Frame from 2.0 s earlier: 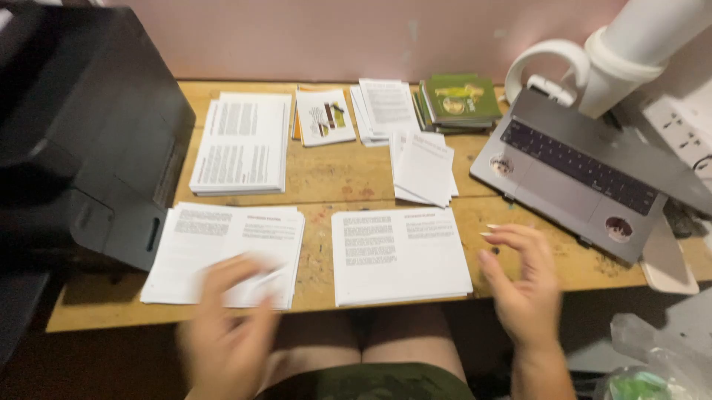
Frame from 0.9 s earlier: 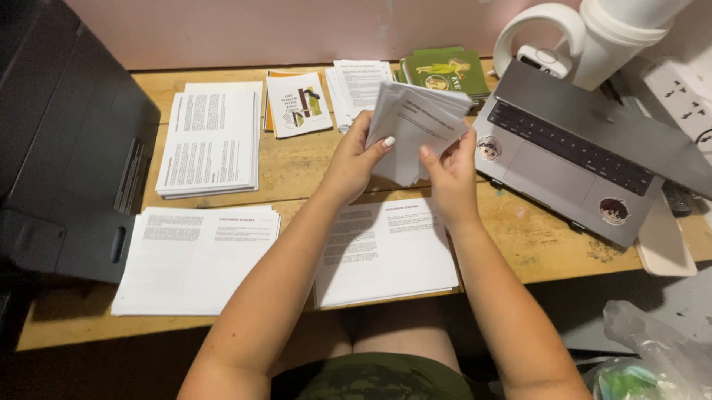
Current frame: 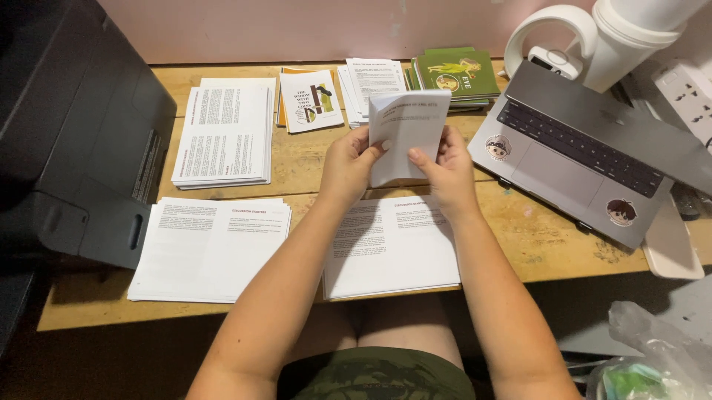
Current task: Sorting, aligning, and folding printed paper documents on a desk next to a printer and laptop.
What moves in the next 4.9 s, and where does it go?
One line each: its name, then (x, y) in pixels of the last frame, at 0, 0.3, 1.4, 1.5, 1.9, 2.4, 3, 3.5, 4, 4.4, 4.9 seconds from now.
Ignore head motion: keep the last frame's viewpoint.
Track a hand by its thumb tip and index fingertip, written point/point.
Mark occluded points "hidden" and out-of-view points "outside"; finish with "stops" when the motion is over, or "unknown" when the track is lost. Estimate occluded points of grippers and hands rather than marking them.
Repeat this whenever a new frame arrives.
stack of folded white pages: (406, 136) (405, 131) (372, 163) (356, 164) (386, 155) (424, 153) stops
left hand: (387, 143)/(387, 128) (388, 149)/(386, 141) (304, 136)/(333, 135) (292, 134)/(312, 133) (306, 140)/(282, 126) (367, 300)/(370, 274) (363, 294)/(367, 273) (359, 296)/(362, 277) (362, 295)/(357, 281) (362, 293)/(361, 279) (327, 307)/(332, 281)
right hand: (410, 150)/(429, 128) (382, 186)/(383, 180) (352, 215)/(350, 231) (355, 211)/(357, 206) (399, 175)/(407, 160) (446, 172)/(475, 158) (423, 222)/(434, 197) (422, 226)/(432, 201) (440, 232)/(450, 193) (455, 220)/(450, 203) (456, 220)/(452, 210)

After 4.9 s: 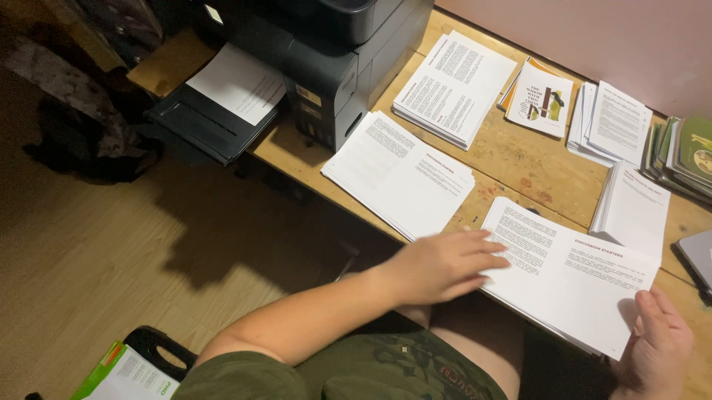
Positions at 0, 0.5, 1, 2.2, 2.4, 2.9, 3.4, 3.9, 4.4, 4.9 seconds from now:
printed sheet titled Rizpah, King Saul's Concubine: (566, 274) (563, 284) (560, 288) (566, 292) (565, 290) (565, 290) (565, 285) outside outside outside
white sheet with sparse print: (238, 84) (238, 84) (238, 84) (227, 87) (224, 89) (219, 89) (233, 121) (233, 121) hidden hidden
left hand: (486, 282)/(506, 264) (281, 177)/(281, 142) (239, 173)/(225, 124) (182, 104)/(189, 100) (174, 102)/(189, 97) (194, 128)/(211, 117) (254, 171)/(286, 147) (551, 189)/(564, 182) (631, 182)/(627, 174) (612, 167)/(604, 149)
right hand: (639, 292)/(633, 280) (639, 292)/(635, 279) (641, 293)/(635, 273) (636, 295)/(632, 275) (635, 295)/(632, 277) (636, 294)/(629, 278) (616, 294)/(626, 276) (663, 240)/(675, 221) (592, 203)/(634, 165) (637, 199)/(651, 188)

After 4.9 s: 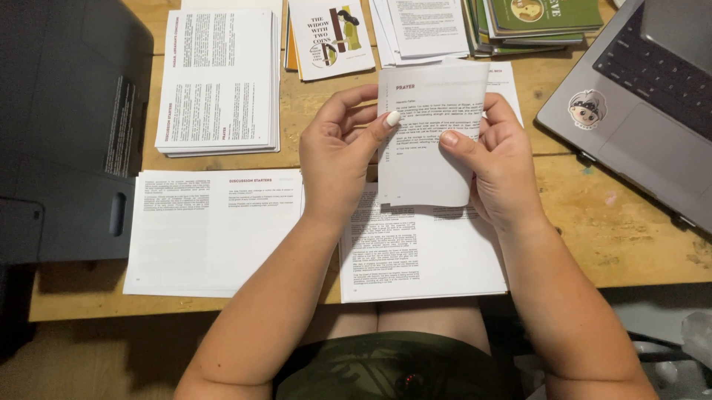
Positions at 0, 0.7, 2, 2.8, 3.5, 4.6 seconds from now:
printed sheet titled Rizpah, King Saul's Concubine: (429, 136) (441, 138) (449, 136) (428, 136) (384, 346) (394, 116)
left hand: (395, 117)/(381, 92) (402, 123)/(386, 91) (405, 123)/(399, 96) (381, 112)/(356, 69) (375, 270)/(391, 273) (345, 93)/(349, 80)
right hand: (444, 135)/(458, 104) (434, 140)/(474, 95) (436, 134)/(479, 84) (475, 119)/(481, 130) (386, 284)/(403, 271) (441, 135)/(441, 124)

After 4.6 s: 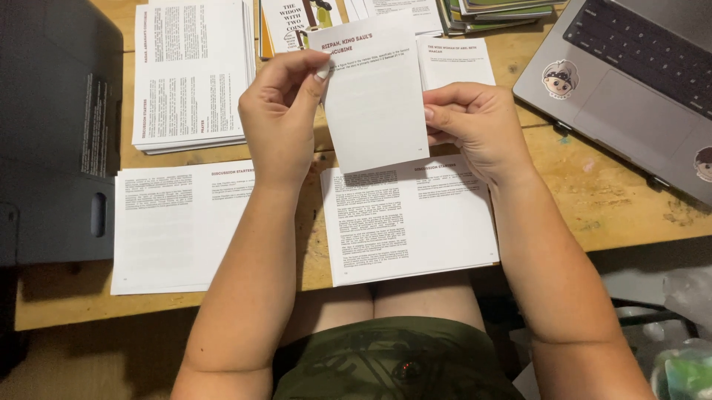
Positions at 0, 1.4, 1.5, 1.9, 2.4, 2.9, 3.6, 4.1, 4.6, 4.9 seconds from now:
printed sheet titled Rizpah, King Saul's Concubine: (373, 94) (350, 102) (349, 104) (473, 59) (472, 100) stops
printed sheet titled The Queen of Sheba: (409, 222) (409, 222) (409, 222) (409, 222) (409, 222) (409, 222) (409, 222) (421, 222) (434, 220) (487, 202)
left hand: (322, 72)/(324, 59) (281, 72)/(272, 69) (282, 77)/(275, 70) (397, 181)/(410, 141) (404, 273)/(406, 246) (373, 229)/(375, 195) (355, 216)/(346, 169) (358, 221)/(348, 155) (348, 209)/(373, 195) (461, 238)/(429, 202)
right hand: (420, 111)/(420, 101) (430, 102)/(397, 100) (393, 141)/(393, 106) (503, 65)/(516, 44) (513, 97)/(523, 83) (459, 217)/(486, 181) (456, 219)/(486, 181) (490, 223)/(502, 179) (489, 227)/(489, 193) (492, 224)/(490, 198)

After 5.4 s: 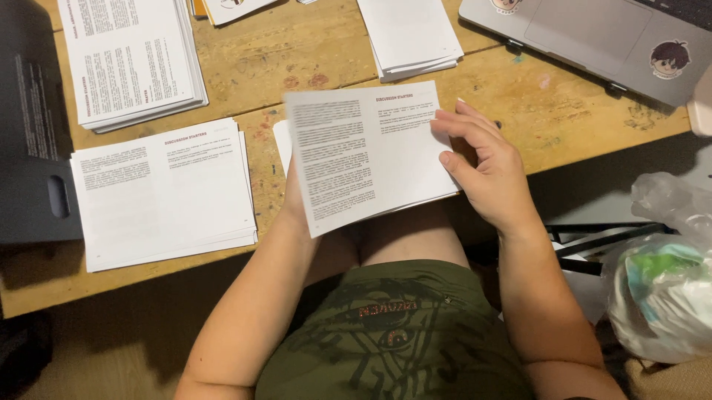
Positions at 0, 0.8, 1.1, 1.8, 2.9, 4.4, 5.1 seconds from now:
printed sheet titled The Queen of Sheba: (370, 156) (364, 64) (399, 29) (307, 15) (257, 38) (293, 25) (292, 26)
left hand: (296, 108)/(349, 99) (304, 60)/(302, 23) outside (312, 28)/outside outside (280, 4)/outside (278, 3)/outside
right hand: (441, 156)/(435, 129) (422, 44)/(436, 20) outside (357, 5)/outside (360, 7)/outside (343, 20)/outside (343, 21)/(356, 0)

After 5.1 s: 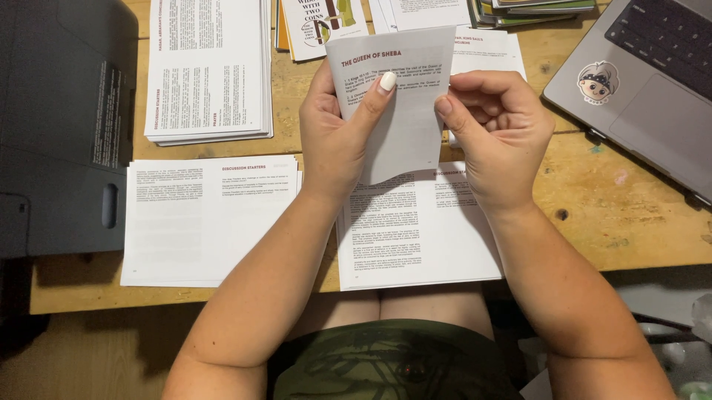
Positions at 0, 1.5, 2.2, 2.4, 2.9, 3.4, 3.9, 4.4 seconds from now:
printed sheet titled The Queen of Sheba: (395, 104) (392, 103) (410, 96) (415, 96) (416, 97) (417, 92) (423, 106) (420, 105)
left hand: (386, 81)/(377, 60) (386, 81)/(379, 67) (377, 76)/(380, 72) (374, 76)/(369, 80) (370, 76)/(366, 88) (366, 72)/(362, 94) (371, 75)/(367, 102) (366, 74)/(367, 97)
right hand: (440, 100)/(459, 83) (435, 104)/(458, 84) (446, 96)/(455, 100) (450, 93)/(460, 101) (455, 90)/(460, 110) (462, 87)/(468, 109) (473, 80)/(509, 82) (481, 84)/(501, 93)

